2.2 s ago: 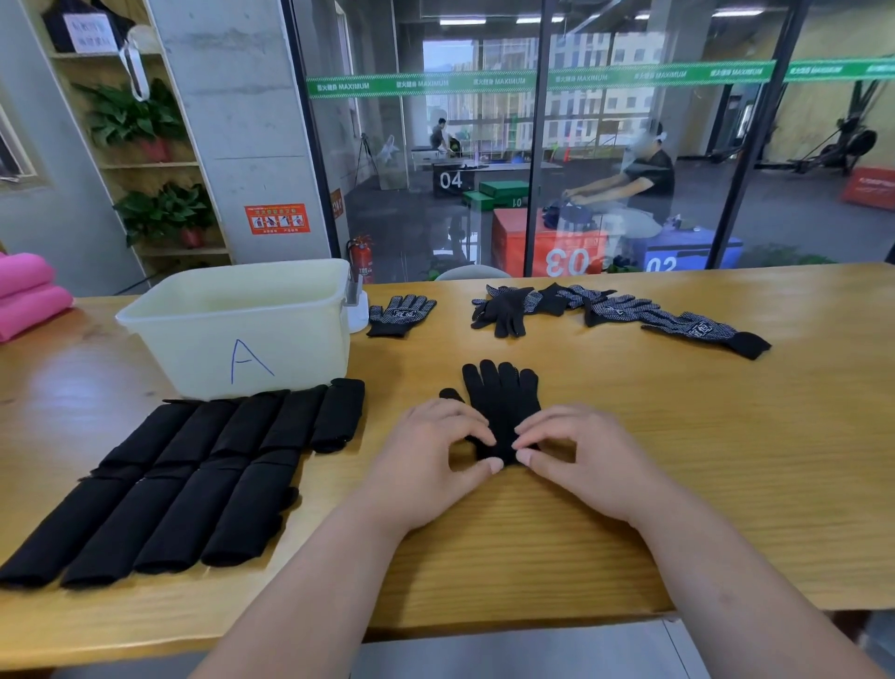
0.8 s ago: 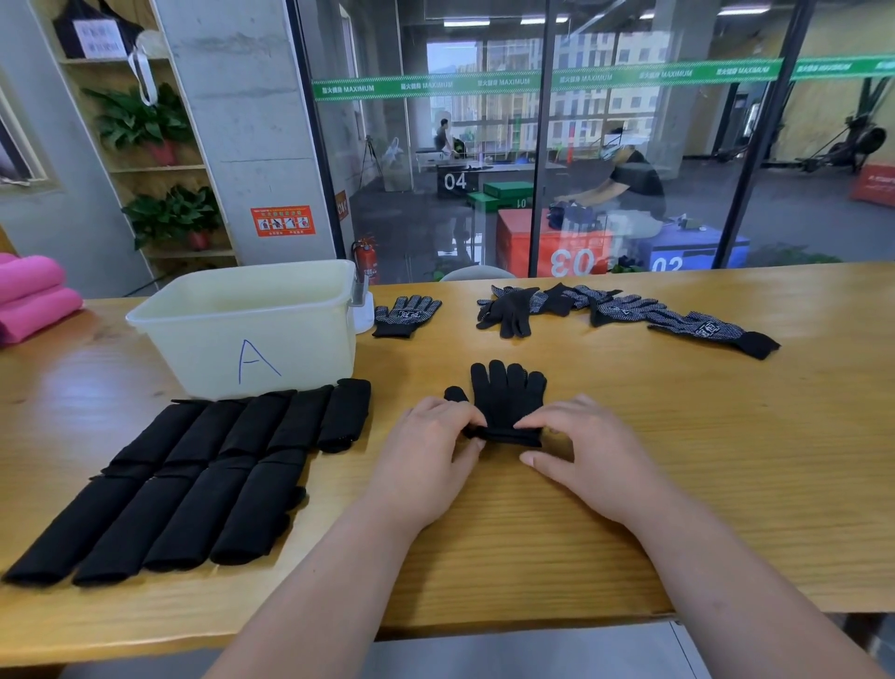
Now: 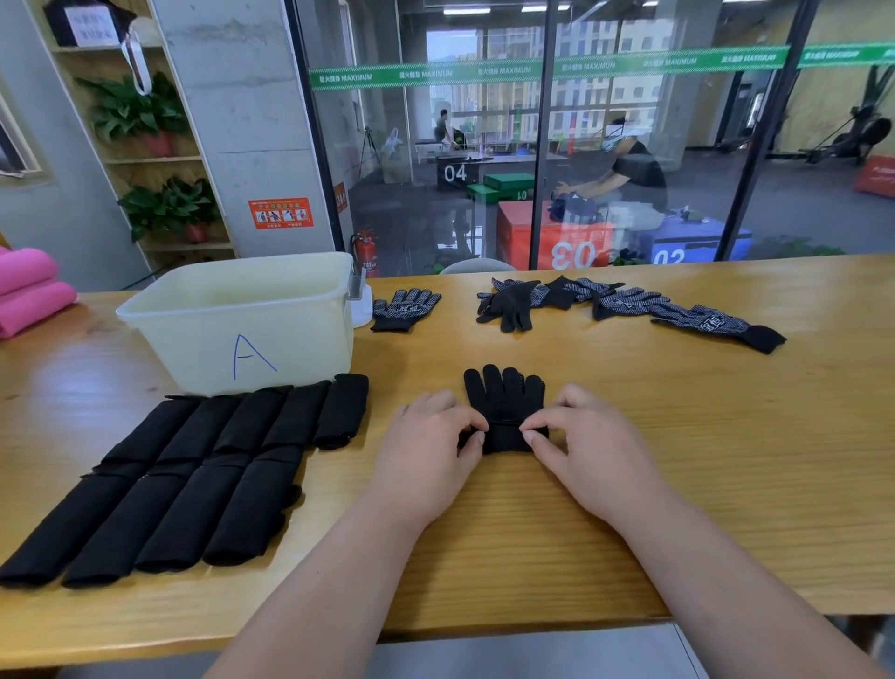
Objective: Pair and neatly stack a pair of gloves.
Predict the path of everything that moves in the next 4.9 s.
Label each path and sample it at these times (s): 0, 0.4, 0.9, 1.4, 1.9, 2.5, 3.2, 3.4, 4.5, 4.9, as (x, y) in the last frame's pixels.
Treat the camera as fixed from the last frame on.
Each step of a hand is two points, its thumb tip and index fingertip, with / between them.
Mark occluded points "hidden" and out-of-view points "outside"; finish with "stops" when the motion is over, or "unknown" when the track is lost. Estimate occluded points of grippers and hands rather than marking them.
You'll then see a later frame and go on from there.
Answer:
black glove pair: (503, 413) (500, 411) (499, 413) (499, 418) (501, 417) (501, 419) (508, 425) (510, 423) (501, 427) (499, 430)
left hand: (479, 429)/(487, 422) (488, 434)/(488, 413) (483, 433)/(484, 406) (472, 420)/(482, 400) (493, 436)/(483, 394) (476, 423)/(477, 392) (462, 420)/(483, 403) (477, 420)/(479, 395) (498, 438)/(490, 396) (486, 434)/(489, 387)
right hand: (525, 430)/(521, 425) (525, 437)/(514, 413) (531, 429)/(518, 406) (530, 412)/(529, 391) (536, 429)/(513, 407) (538, 422)/(523, 393) (544, 414)/(535, 399) (549, 416)/(534, 398) (520, 426)/(509, 390) (509, 448)/(498, 398)

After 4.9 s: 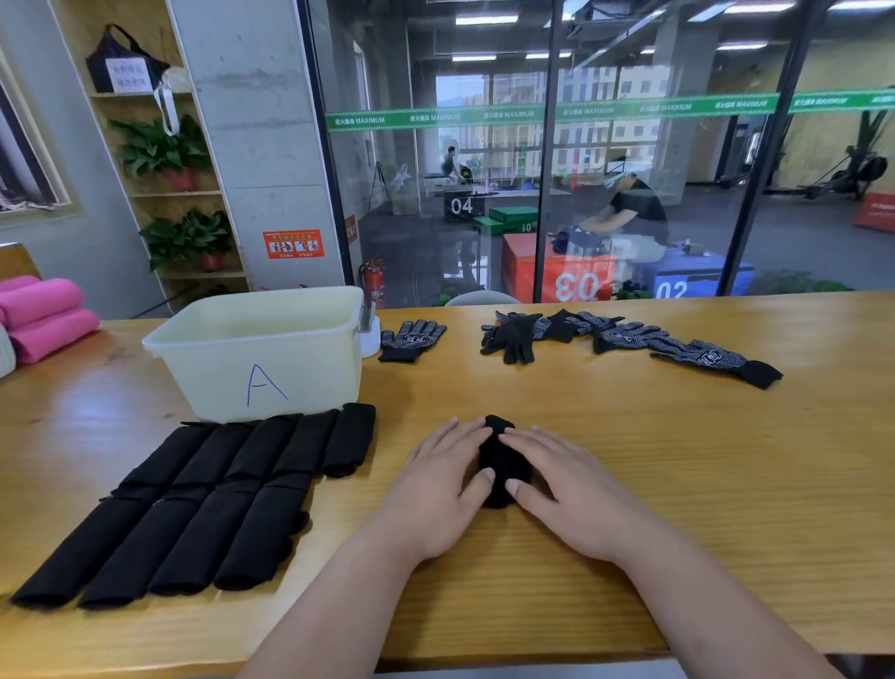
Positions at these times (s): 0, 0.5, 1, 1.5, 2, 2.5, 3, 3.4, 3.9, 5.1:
black glove pair: (501, 461) (501, 472) (436, 498) (343, 524) (319, 522) stops
black dotted-grip glove: (515, 336) (515, 336) (515, 336) (515, 336) (515, 336) (515, 336) (515, 336) (515, 336) (515, 336) (513, 394)
left hand: (488, 464)/(491, 418) (490, 467)/(488, 422) (401, 489)/(398, 441) (296, 503)/(294, 454) (282, 498)/(286, 453) (295, 484)/(297, 440) (424, 446)/(415, 408) (517, 434)/(501, 404) (519, 418)/(499, 387) (496, 419)/(500, 379)
right hand: (510, 479)/(500, 429) (507, 486)/(499, 429) (435, 511)/(429, 452) (325, 546)/(336, 474) (299, 520)/(322, 459) (314, 497)/(330, 441) (449, 439)/(462, 396) (534, 430)/(547, 394) (514, 387)/(523, 366) (540, 392)/(532, 363)

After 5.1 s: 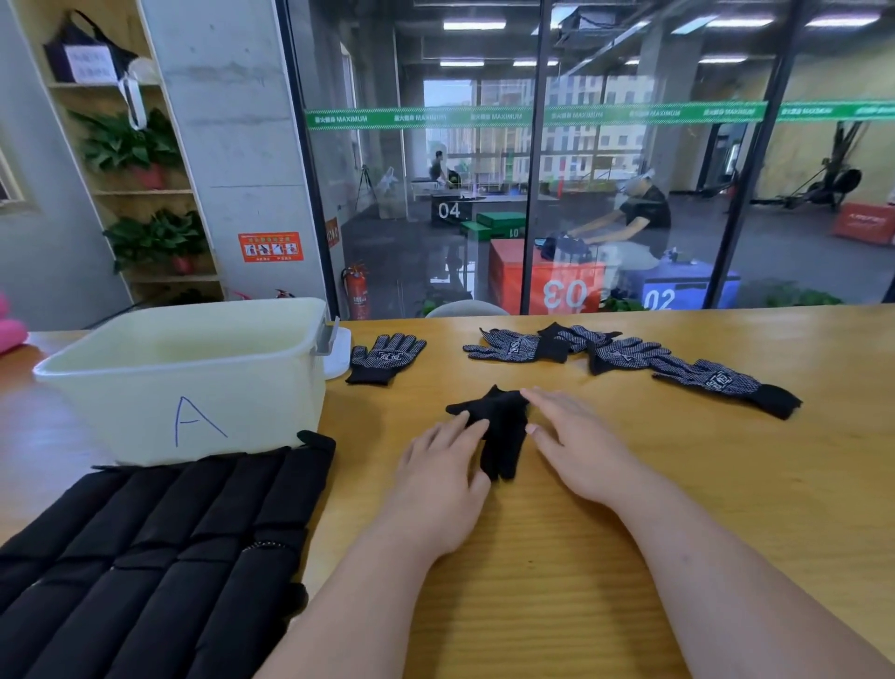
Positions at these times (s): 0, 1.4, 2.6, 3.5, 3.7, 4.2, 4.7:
black dotted-grip glove: (499, 424) (511, 448) (540, 406) (557, 413) stops
black dotted-grip glove: (516, 346) (516, 346) (516, 346) (516, 346) (502, 340) (451, 375) (468, 441)
left hand: (479, 461)/(484, 410) (436, 421)/(448, 393) (468, 441)/(479, 417) (488, 446)/(485, 416) (489, 443)/(483, 414) (458, 433)/(438, 387) (470, 428)/(467, 434)
right hand: (531, 424)/(521, 389) (526, 410)/(521, 402) (534, 432)/(528, 414) (516, 367)/(536, 350) (509, 359)/(528, 351) (467, 408)/(461, 388) (539, 438)/(530, 437)

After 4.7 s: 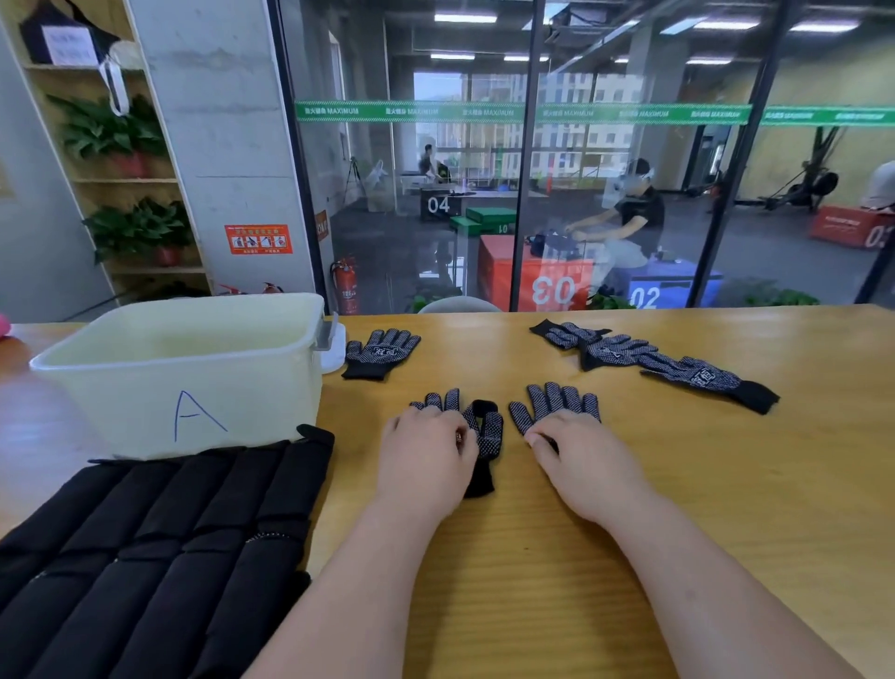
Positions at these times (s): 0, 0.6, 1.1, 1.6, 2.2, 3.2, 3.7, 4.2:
black dotted-grip glove: (554, 413) (577, 434) (577, 434) (577, 434) (577, 434) (564, 544) stops
black dotted-grip glove: (468, 437) (467, 449) (462, 460) (462, 460) (462, 460) (420, 499) stops
left hand: (468, 424)/(464, 430) (480, 459)/(461, 417) (495, 468)/(448, 417) (482, 455)/(453, 416) (491, 444)/(454, 408) (472, 527)/(473, 486) (467, 530)/(467, 510) (461, 518)/(451, 511)
right hand: (535, 434)/(526, 432) (488, 417)/(472, 386) (483, 417)/(475, 393) (513, 439)/(520, 406) (505, 432)/(524, 400) (555, 507)/(548, 517) (542, 531)/(528, 519) (543, 529)/(528, 513)

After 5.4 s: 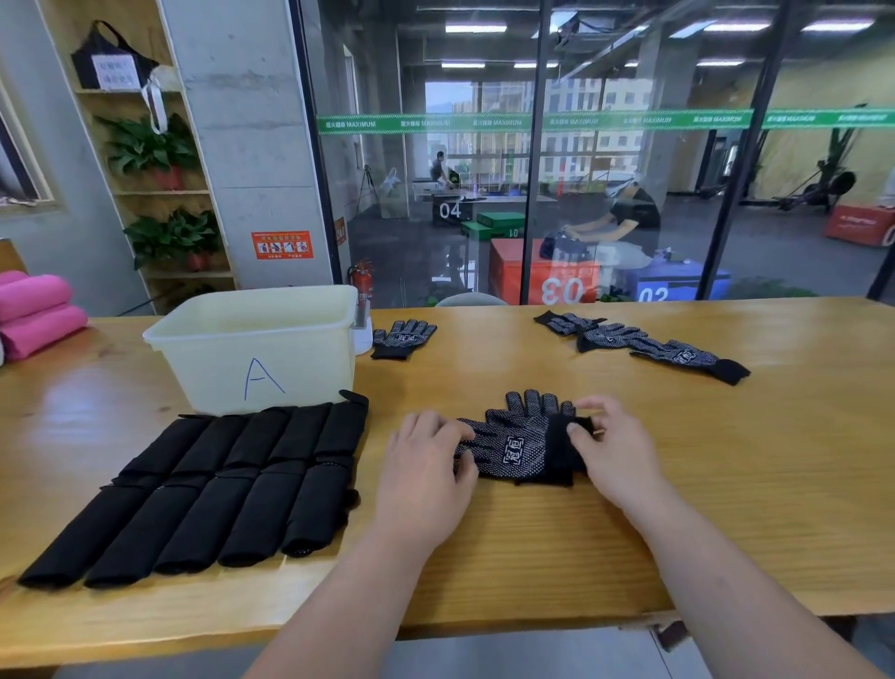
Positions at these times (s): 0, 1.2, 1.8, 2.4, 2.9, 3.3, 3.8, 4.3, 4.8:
black dotted-grip glove: (516, 448) (571, 409) (521, 423) (524, 429) (524, 435) (524, 434) (521, 435) (513, 450) (508, 443)
left hand: (465, 449)/(470, 435) (509, 476)/(504, 447) (511, 473)/(493, 431) (519, 474)/(485, 421) (530, 485)/(482, 410) (530, 486)/(493, 417) (520, 467)/(492, 423) (525, 476)/(479, 418) (484, 430)/(460, 392)
right hand: (569, 425)/(571, 408) (583, 327)/(566, 300) (533, 463)/(511, 440) (541, 471)/(529, 463) (541, 483)/(529, 476) (543, 486)/(531, 481) (537, 471)/(525, 450) (490, 421)/(498, 389) (466, 411)/(486, 383)

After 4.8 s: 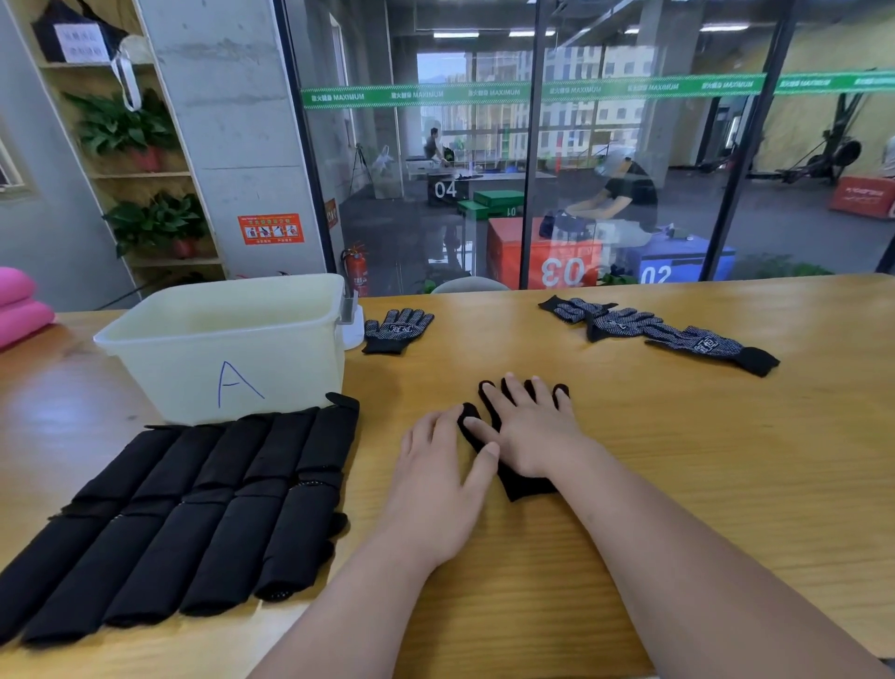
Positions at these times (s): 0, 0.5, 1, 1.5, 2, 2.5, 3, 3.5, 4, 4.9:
black dotted-grip glove: (515, 448) (508, 479) (517, 460) (515, 453) stops
left hand: (490, 441)/(461, 396) (460, 444)/(457, 409) (499, 463)/(468, 419) (514, 496)/(504, 462) (500, 500)/(496, 502) (510, 505)/(503, 471) (496, 475)/(497, 456) (494, 466)/(496, 450) (499, 475)/(498, 446) (484, 454)/(493, 435)
right hand: (468, 415)/(489, 381) (468, 426)/(478, 391) (536, 468)/(531, 422) (535, 500)/(530, 467) (538, 513)/(540, 492) (545, 482)/(545, 474) (540, 477)/(538, 463) (537, 473)/(533, 465) (532, 479)/(526, 451) (543, 448)/(541, 428)

